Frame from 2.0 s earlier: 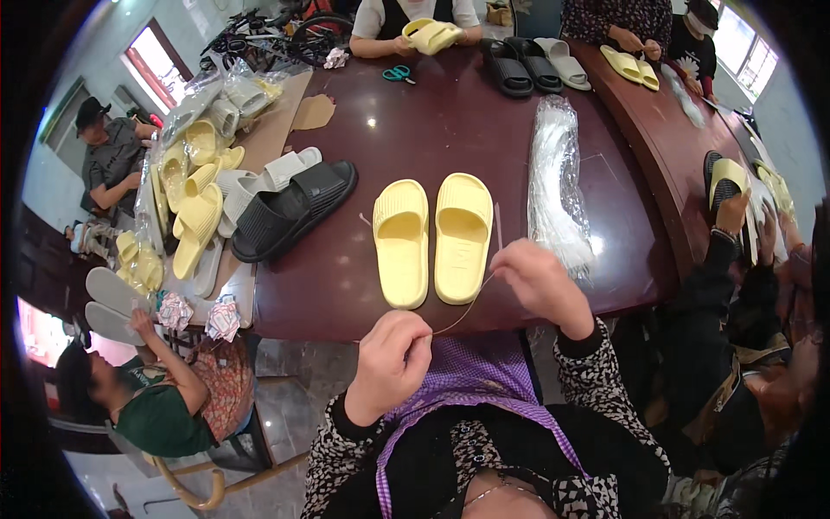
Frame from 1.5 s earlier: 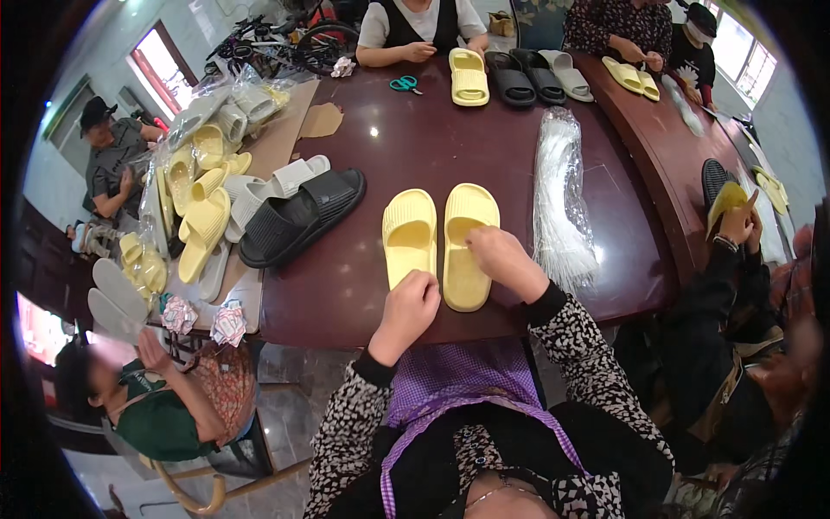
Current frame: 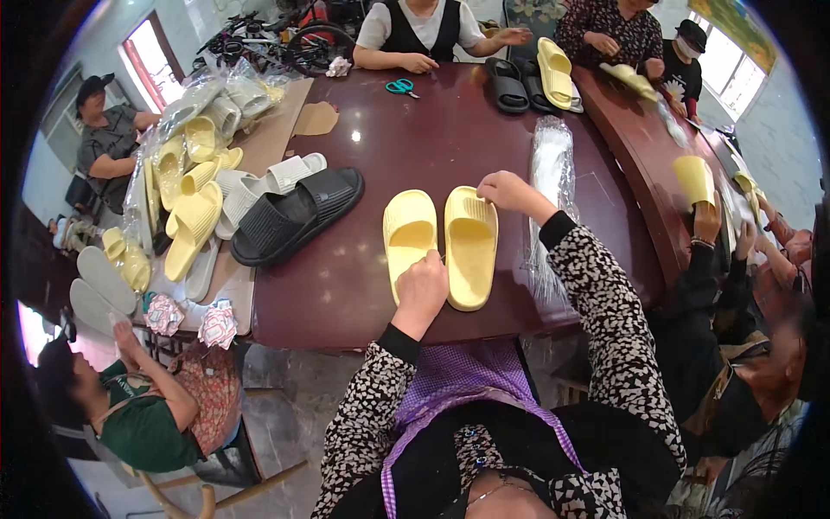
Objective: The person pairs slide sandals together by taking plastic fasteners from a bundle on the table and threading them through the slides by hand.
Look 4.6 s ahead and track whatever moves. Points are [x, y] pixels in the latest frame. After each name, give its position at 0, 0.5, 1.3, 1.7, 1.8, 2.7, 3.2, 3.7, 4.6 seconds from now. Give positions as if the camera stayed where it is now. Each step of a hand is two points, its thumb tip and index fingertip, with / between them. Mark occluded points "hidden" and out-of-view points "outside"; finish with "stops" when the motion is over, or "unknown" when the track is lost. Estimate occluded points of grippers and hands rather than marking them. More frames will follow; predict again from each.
yellow slide sandal: [410, 241] [410, 241] [410, 241] [410, 241] [410, 241] [410, 241] [426, 266] [440, 280] [445, 282]
yellow slide sandal: [471, 248] [471, 248] [471, 248] [471, 248] [471, 248] [471, 248] [474, 266] [485, 283] [481, 281]
thin clear plastic fastener: hidden hidden [452, 239] [408, 183] [400, 192] [387, 198] [417, 201] [440, 213] [445, 216]
left hand: [438, 264]/[434, 267] [438, 259]/[435, 261] [438, 250]/[438, 251] [439, 252]/[439, 251] [441, 251]/[441, 249] [440, 252]/[442, 242] [409, 209]/[406, 199] [435, 208]/[436, 205] [436, 218]/[442, 217]
right hand: [479, 187]/[480, 188] [469, 192]/[477, 200] [462, 189]/[469, 184] [416, 190]/[416, 188] [409, 195]/[409, 193] [393, 203]/[393, 201] [428, 204]/[424, 204] [446, 222]/[442, 222] [462, 214]/[459, 212]

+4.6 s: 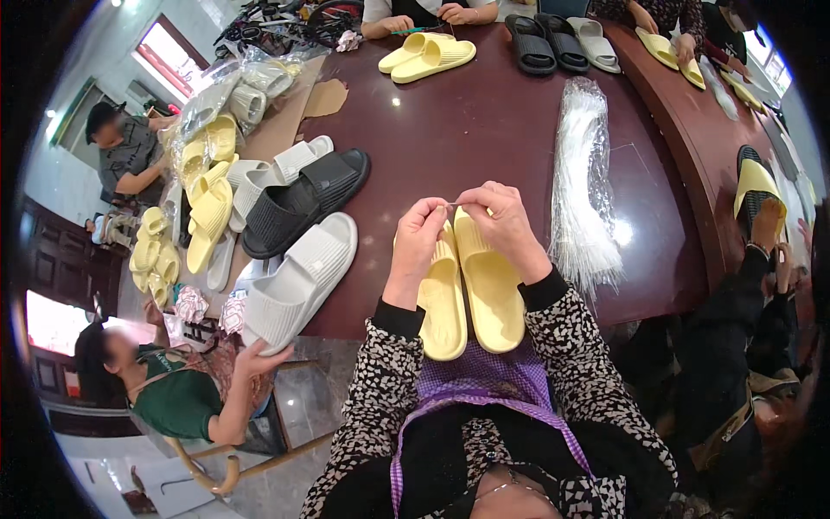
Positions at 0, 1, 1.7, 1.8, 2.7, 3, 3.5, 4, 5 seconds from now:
yellow slide sandal: [442, 285] [444, 286] [445, 287] [444, 288] [426, 263] [435, 247] [619, 147] [626, 144] hidden
yellow slide sandal: [490, 282] [491, 282] [492, 283] [491, 284] [490, 233] [502, 218] [670, 164] [661, 147] hidden
light grey slide sandal: hidden [302, 278] [302, 278] [302, 278] [302, 278] [302, 278] [302, 278] [316, 248] [363, 263]
light grey slide sandal: hidden [335, 245] [335, 245] [335, 245] [335, 245] [335, 245] [335, 245] [357, 213] [479, 239]
thin clear plastic fastener: [451, 205] [451, 209] [453, 211] [452, 211] [437, 191] [439, 166] hidden hidden hidden
left hand: [441, 208]/[448, 206] [439, 209]/[447, 207] [447, 215]/[451, 214] [444, 214]/[450, 211] [287, 286]/[269, 274] [266, 313]/[256, 317] [273, 299]/[277, 293] [274, 311]/[281, 302] [288, 230]/[295, 215]
right hand: [470, 202]/[467, 200] [467, 207]/[464, 209] [464, 212]/[463, 215] [463, 210]/[462, 212] [444, 248]/[459, 252] [462, 230]/[476, 239] [626, 151]/[632, 148] [497, 228]/[495, 219] [508, 174]/[509, 173]

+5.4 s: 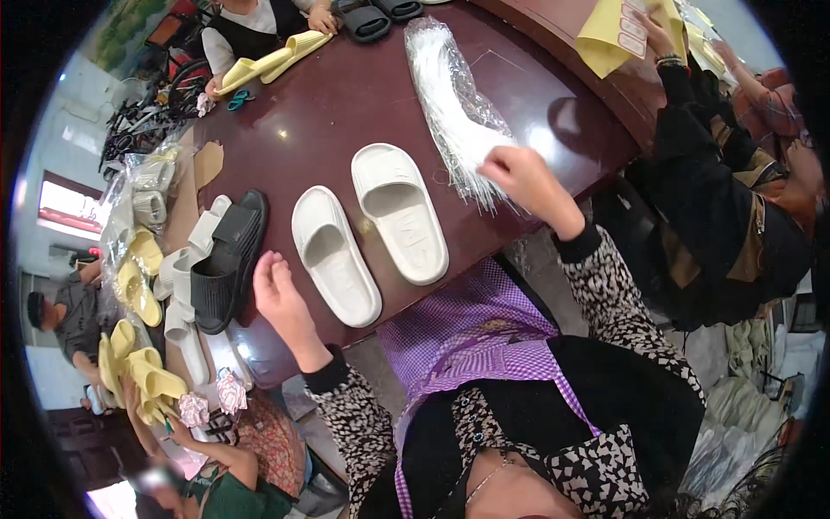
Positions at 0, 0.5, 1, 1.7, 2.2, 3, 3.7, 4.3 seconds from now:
thin clear plastic fastener: hidden hidden [491, 209] [461, 204] [334, 323] [340, 297] [434, 245] [447, 282]
left hand: [275, 264]/[269, 252] [367, 261]/[361, 249] [486, 223]/[487, 213] [451, 231]/[454, 226] [304, 340]/[304, 335] [295, 334]/[291, 323] [422, 258]/[427, 244] [418, 313]/[414, 305]
right hand: [480, 167]/[487, 165] [485, 192]/[497, 194] [498, 221]/[504, 230] [480, 147]/[469, 125] [484, 142]/[471, 119] [385, 275]/[368, 261] [418, 203]/[417, 206] [445, 228]/[453, 234]

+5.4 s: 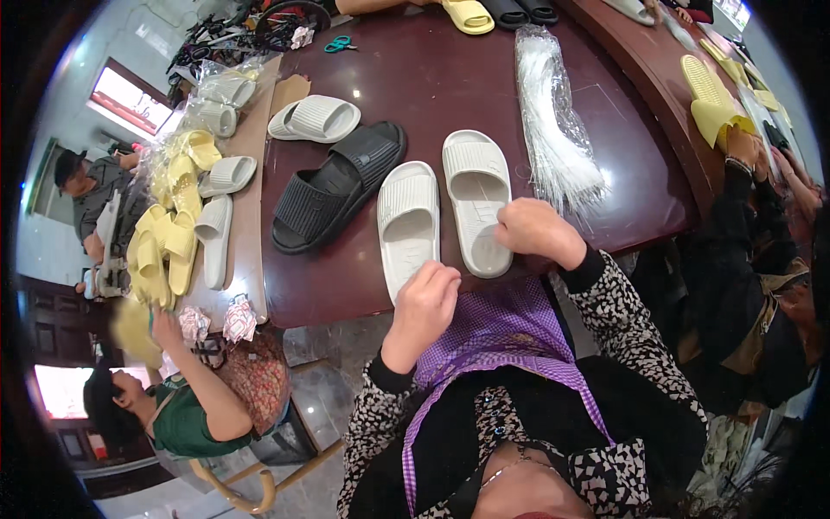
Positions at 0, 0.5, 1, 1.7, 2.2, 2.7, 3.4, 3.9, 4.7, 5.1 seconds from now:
light grey slide sandal: [410, 230] [410, 230] [427, 249] [450, 255] [456, 252] [468, 272] stops
light grey slide sandal: [479, 202] [479, 202] [479, 202] [512, 244] [515, 237] [514, 244] [511, 253] stops
thin clear plastic fastener: [482, 279] [466, 225] [475, 219] hidden hidden [463, 165] [465, 167] [461, 178] [463, 181] [463, 185]
left hand: [454, 281]/[454, 277] [438, 241]/[437, 239] [467, 256]/[465, 254] [491, 261]/[491, 256] [497, 261]/[497, 255] [465, 191]/[461, 174] [457, 180]/[459, 181] [453, 181]/[452, 180] [456, 182]/[454, 181] [452, 188]/[453, 184]
right hand: [501, 227]/[514, 227] [500, 178]/[513, 185] [494, 151]/[504, 152] [448, 189]/[448, 189] [455, 181]/[454, 178] [478, 163]/[476, 158] [481, 169]/[479, 165] [481, 185]/[482, 184] stops

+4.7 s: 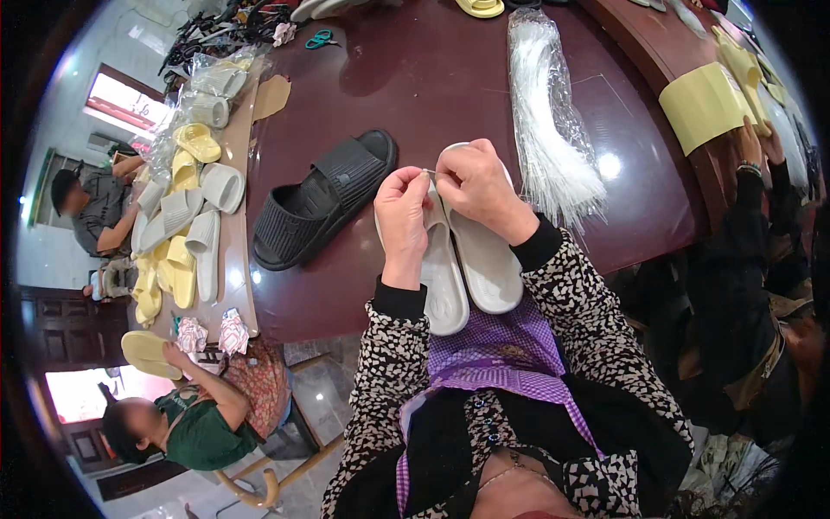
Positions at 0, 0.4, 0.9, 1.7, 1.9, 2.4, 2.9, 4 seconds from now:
light grey slide sandal: [440, 266] [440, 266] [435, 264] [425, 223] [418, 230] [580, 47] [606, 20] hidden
light grey slide sandal: [485, 247] [487, 248] [482, 248] [481, 176] [475, 175] [649, 47] [664, 57] hidden
black slide sandal: [306, 214] [306, 214] [306, 214] [306, 214] [306, 214] [302, 201] [313, 210] [387, 213]
black slide sandal: [354, 166] [354, 166] [354, 166] [354, 166] [354, 166] [342, 168] [360, 162] [461, 213]
left hand: [423, 172]/[421, 171] [420, 179]/[421, 174] [422, 177]/[422, 169] [337, 242]/[329, 231] [283, 258]/[280, 252] [271, 244]/[278, 242] [280, 258]/[286, 251] [305, 181]/[310, 172]
right hand: [448, 176]/[448, 177] [445, 180]/[445, 179] [441, 171]/[439, 170] [443, 198]/[447, 169] [440, 196]/[433, 170] [614, 40]/[628, 19] [440, 179]/[437, 156] [459, 114]/[464, 105]

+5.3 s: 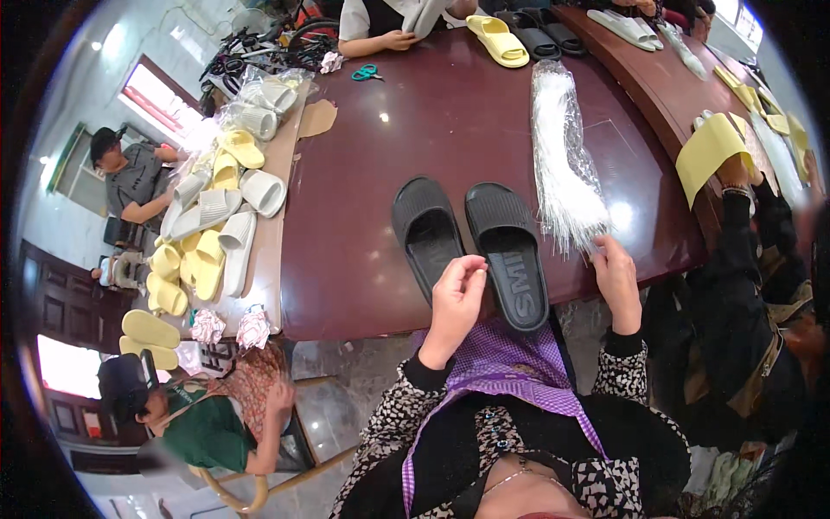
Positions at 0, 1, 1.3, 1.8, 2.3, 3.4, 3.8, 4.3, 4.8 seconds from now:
thin clear plastic fastener: hidden [563, 298] [557, 273] hidden hidden [534, 321] [518, 341] [515, 326] [499, 277]
left hand: [479, 273]/[480, 263] [553, 295]/[559, 288] [536, 294]/[542, 287] [348, 298]/[349, 293] [340, 310]/[341, 304] [492, 330]/[495, 324] [493, 352]/[500, 341] [501, 334]/[503, 328] [485, 278]/[482, 279]
right hand: [598, 253]/[601, 246] [577, 305]/[578, 294] [575, 243]/[569, 223] [570, 235]/[565, 213] [544, 255]/[544, 243] [574, 265]/[574, 270] [547, 306]/[551, 305] [550, 283]/[559, 284] [535, 255]/[535, 241]

